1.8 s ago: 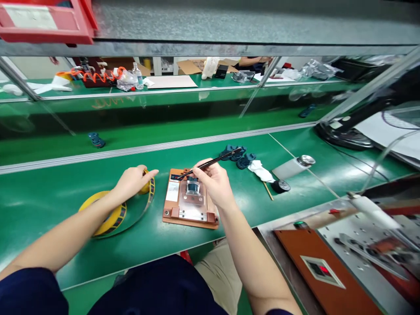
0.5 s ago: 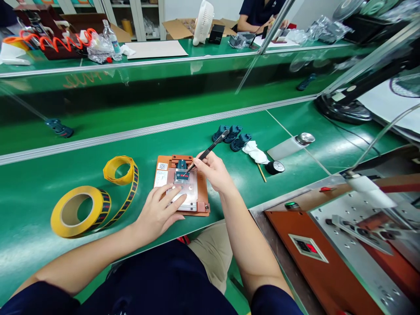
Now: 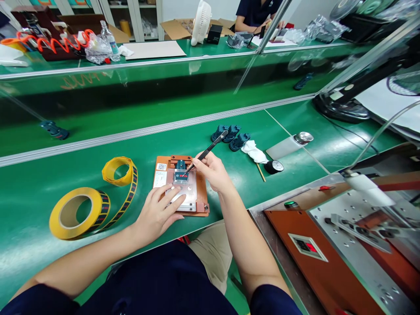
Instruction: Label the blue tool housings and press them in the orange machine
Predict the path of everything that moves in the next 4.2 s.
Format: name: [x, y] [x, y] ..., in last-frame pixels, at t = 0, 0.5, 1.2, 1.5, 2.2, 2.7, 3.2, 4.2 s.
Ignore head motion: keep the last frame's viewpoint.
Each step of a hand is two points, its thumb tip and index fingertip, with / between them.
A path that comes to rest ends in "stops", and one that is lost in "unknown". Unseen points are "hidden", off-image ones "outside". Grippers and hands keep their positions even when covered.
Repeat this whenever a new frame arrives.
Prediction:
black tweezers: [207, 151] [207, 152] [205, 152] [204, 150] [215, 169] [223, 174] stops
clear hinged jig cover: [184, 192] [184, 192] [184, 192] [184, 192] [187, 235] [181, 233] [179, 232] [182, 243]
blue tool housing: [181, 171] [181, 171] [181, 171] [181, 171] [181, 171] [181, 171] [181, 171] [224, 185]
left hand: [180, 213]/[185, 197] [180, 213]/[184, 198] [185, 211]/[185, 187] [187, 212]/[185, 183] [178, 238]/[187, 241] [178, 229]/[188, 217] [176, 228]/[187, 217] [233, 181]/[231, 166]
right hand: [194, 159]/[195, 159] [194, 160]/[196, 159] [192, 160]/[194, 160] [190, 160]/[193, 159] [220, 174]/[218, 167] [190, 183]/[180, 179] [187, 175]/[178, 173] [226, 201]/[227, 196]

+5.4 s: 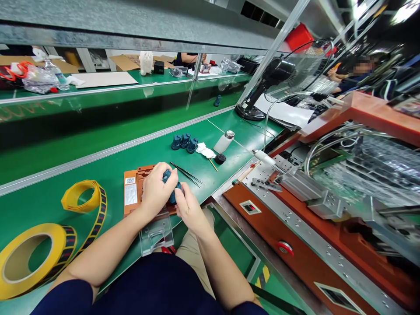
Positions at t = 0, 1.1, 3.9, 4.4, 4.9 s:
blue tool housing: [172, 186] hidden hidden hidden [232, 216]

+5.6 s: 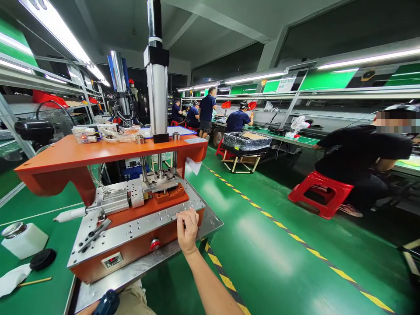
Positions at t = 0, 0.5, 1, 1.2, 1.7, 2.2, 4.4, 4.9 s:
blue tool housing: [107, 304] outside outside outside outside [108, 295] hidden hidden
left hand: [103, 295]/[103, 268] outside/[99, 306] outside/[103, 300] outside/[105, 299] outside/[100, 305] [109, 308]/[109, 279] outside unknown
right hand: [181, 218]/[176, 218] [181, 218]/[177, 217] [179, 219]/[176, 220] [179, 220]/[176, 220] [180, 219]/[176, 219] [170, 190]/[167, 185] unknown

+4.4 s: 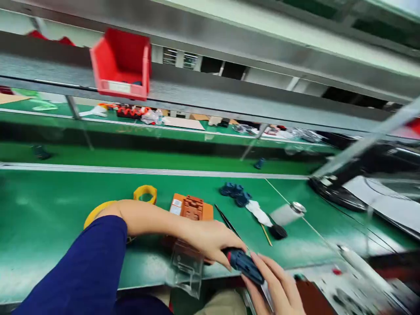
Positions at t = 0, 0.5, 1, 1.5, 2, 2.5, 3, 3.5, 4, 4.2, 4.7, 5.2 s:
black tweezers: [227, 221] [227, 221] [227, 221] [227, 221] [227, 221] [227, 221] [225, 218] [228, 226] [228, 226] [228, 227] [233, 225] [220, 193]
yellow label roll: [102, 212] [102, 212] [102, 212] [102, 212] [102, 212] [102, 212] [102, 212] [102, 212] [111, 216] stops
clear hinged jig cover: [186, 270] [186, 270] [186, 270] [186, 270] [186, 270] [186, 270] [196, 232] [194, 224] stops
blue tool housing: [245, 264] [118, 152] [139, 154] stops
blue tool housing: [228, 190] [228, 190] [228, 190] [229, 185] [202, 191] [194, 209] stops
left hand: [232, 271]/[241, 257] [131, 156]/[127, 155] unknown

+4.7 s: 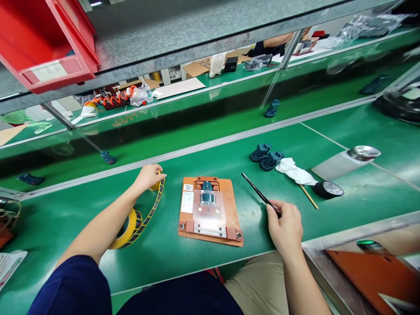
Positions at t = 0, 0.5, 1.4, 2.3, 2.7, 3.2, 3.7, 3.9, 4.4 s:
black tweezers: [261, 195] [230, 173] [208, 170] [230, 173] [229, 174] [229, 175] [268, 181] [254, 190] [256, 208]
yellow label roll: [125, 227] [114, 232] [118, 228] stops
clear hinged jig cover: [209, 211] [209, 211] [209, 211] [209, 211] [209, 211] [209, 211] [209, 210] [214, 232] [211, 257]
small dark label sticker: hidden [158, 189] [180, 189] [208, 198] stops
left hand: [168, 175]/[163, 174] [153, 190]/[151, 191] [161, 184]/[157, 186] [208, 245]/[212, 226] [207, 244]/[213, 226] [214, 239]/[213, 208] [211, 219]/[203, 186] [209, 243]/[211, 231] [209, 268]/[220, 256]
right hand: [269, 205]/[269, 204] [217, 188]/[218, 182] [189, 181]/[195, 178] [215, 184]/[220, 182] [215, 184]/[220, 183] [215, 185]/[219, 184] [249, 183]/[253, 180] [254, 201]/[254, 195] [224, 211]/[213, 203]

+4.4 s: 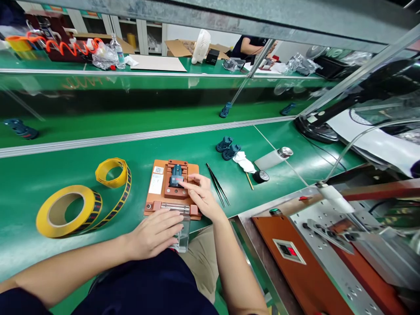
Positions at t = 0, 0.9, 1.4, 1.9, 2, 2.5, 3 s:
clear hinged jig cover: [175, 229] [174, 233] [171, 239] stops
blue tool housing: [176, 176] [176, 177] [184, 180] [201, 188] [198, 190] [184, 191] [190, 186]
small dark label sticker: [175, 180] [175, 182] [184, 188] [203, 199] [202, 200] hidden hidden
left hand: [172, 238]/[184, 227] [170, 235]/[183, 228] [183, 167]/[185, 157] [203, 178]/[204, 168] [200, 177]/[202, 167] [192, 171]/[187, 183] [197, 170]/[198, 170]
right hand: [191, 190]/[182, 183] [180, 179]/[182, 173] [181, 197]/[191, 180] [209, 190]/[206, 195] [210, 188]/[196, 195] [194, 193]/[182, 201] [185, 200]/[194, 181]

